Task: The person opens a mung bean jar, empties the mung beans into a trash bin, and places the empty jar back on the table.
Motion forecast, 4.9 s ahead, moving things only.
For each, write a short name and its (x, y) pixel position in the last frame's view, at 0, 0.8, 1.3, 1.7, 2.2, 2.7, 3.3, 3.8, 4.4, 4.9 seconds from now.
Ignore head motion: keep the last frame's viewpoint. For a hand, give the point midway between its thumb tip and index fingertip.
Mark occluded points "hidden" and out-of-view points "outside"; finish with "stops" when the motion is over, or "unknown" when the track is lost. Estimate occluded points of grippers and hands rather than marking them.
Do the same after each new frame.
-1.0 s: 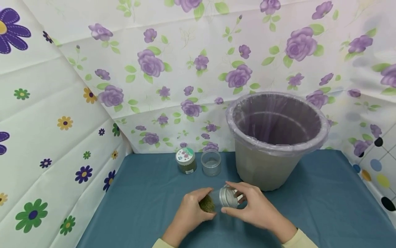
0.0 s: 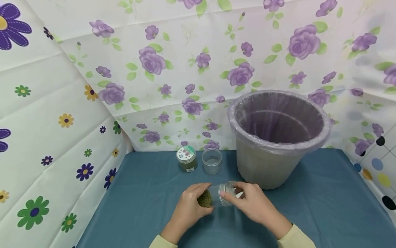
clear plastic mung bean jar: (210, 196) (211, 197) (211, 197) (212, 198) (211, 198) (209, 197) (209, 197) (206, 195) (195, 190) (191, 190)
clear plastic jar lid: (225, 194) (224, 196) (224, 195) (225, 197) (225, 196) (223, 196) (224, 195) (232, 197) (250, 199) (256, 200)
left hand: (211, 194) (210, 194) (211, 195) (212, 195) (210, 195) (209, 195) (208, 193) (205, 192) (193, 188) (190, 188)
right hand: (222, 187) (222, 188) (221, 193) (223, 194) (221, 192) (221, 193) (221, 199) (230, 201) (249, 203) (254, 205)

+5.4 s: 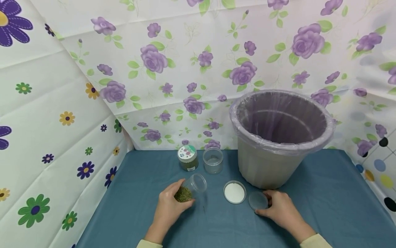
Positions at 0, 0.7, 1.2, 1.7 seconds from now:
clear plastic mung bean jar: (190, 189) (179, 177) (170, 166) (172, 159)
left hand: (189, 187) (180, 175) (174, 165) (177, 161)
right hand: (253, 202) (262, 189) (312, 152) (334, 106)

